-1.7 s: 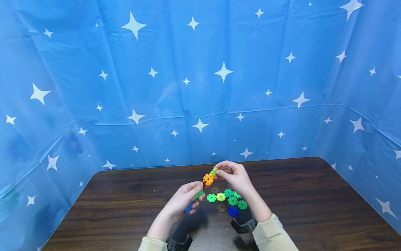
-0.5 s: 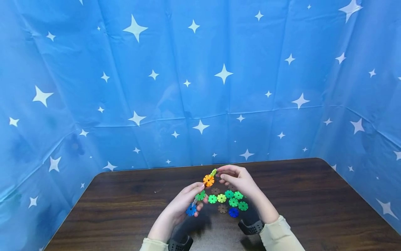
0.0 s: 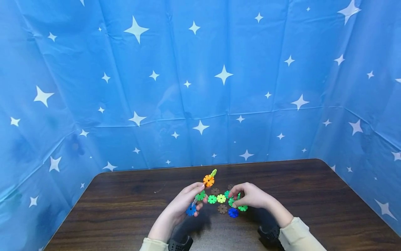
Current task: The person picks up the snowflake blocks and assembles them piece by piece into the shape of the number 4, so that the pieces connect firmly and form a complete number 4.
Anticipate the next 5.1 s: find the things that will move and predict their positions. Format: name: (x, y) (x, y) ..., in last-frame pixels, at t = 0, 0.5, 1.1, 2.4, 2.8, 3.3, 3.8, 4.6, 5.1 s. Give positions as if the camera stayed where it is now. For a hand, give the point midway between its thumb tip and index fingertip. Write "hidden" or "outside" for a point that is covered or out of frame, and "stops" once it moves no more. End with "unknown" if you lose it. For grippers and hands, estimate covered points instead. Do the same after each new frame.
lime snowflake block: (214, 173) (214, 173) (214, 173) (214, 173) (214, 174) (216, 175) (215, 175) (214, 176) (217, 181)
dark blue snowflake block: (233, 213) (233, 213) (232, 213) (224, 189) (224, 167) (221, 167) (219, 169) (218, 169) (220, 175)
right hand: (224, 196) (226, 204) (224, 206) (219, 182) (219, 161) (218, 161) (215, 163) (214, 165) (216, 171)

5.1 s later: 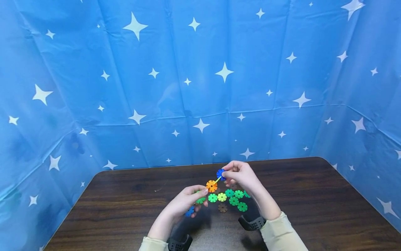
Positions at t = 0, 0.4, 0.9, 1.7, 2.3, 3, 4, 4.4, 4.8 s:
multicolored snowflake block assembly: (206, 193) (206, 199) (200, 191) (196, 170) (191, 165) (186, 171) (188, 173) stops
lime snowflake block: (218, 180) (220, 191) (215, 189) (211, 175) (200, 178) (190, 186) (187, 190) stops
dark blue snowflake block: (221, 174) (226, 187) (222, 188) (217, 179) (203, 184) (192, 193) (189, 198) stops
left hand: (205, 188) (203, 190) (182, 169) (171, 163) (182, 163) (183, 164) (184, 165) stops
right hand: (216, 169) (218, 181) (215, 182) (211, 174) (200, 178) (190, 189) (186, 195) (185, 197) (194, 194)

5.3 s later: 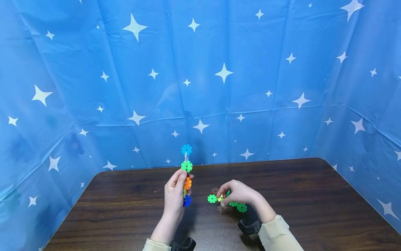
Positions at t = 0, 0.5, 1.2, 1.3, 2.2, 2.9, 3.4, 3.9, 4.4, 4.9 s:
brown snowflake block: (222, 208) (222, 208) (220, 207) (218, 205) (195, 194) (192, 194) (191, 194) stops
right hand: (214, 195) (215, 202) (215, 199) (212, 197) (194, 186) (191, 187) (190, 187) (188, 186) stops

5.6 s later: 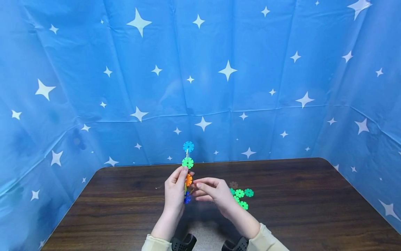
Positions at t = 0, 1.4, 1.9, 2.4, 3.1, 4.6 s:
yellow-green snowflake block: hidden (223, 199) (220, 196) (210, 183) (203, 185) (200, 190)
right hand: (192, 179) (217, 195) (213, 188) (206, 177) (201, 179) (198, 183)

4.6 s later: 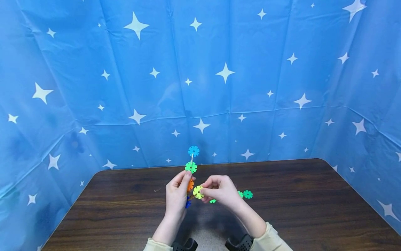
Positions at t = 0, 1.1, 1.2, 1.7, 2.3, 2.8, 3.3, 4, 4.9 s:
green snowflake block: (212, 201) (212, 201) (212, 201) (212, 201) (213, 201) (213, 202) (209, 186) (207, 183) (205, 184)
right hand: (196, 185) (202, 181) (202, 184) (205, 190) (206, 196) (208, 194) (204, 178) (204, 176) (201, 178)

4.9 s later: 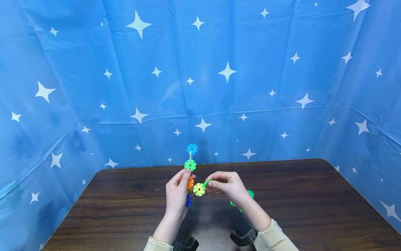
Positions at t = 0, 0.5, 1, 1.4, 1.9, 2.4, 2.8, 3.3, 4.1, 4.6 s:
right hand: (203, 177) (202, 177) (202, 176) (202, 176) (202, 177) (202, 177) (201, 178) (200, 178) (209, 179) (210, 185)

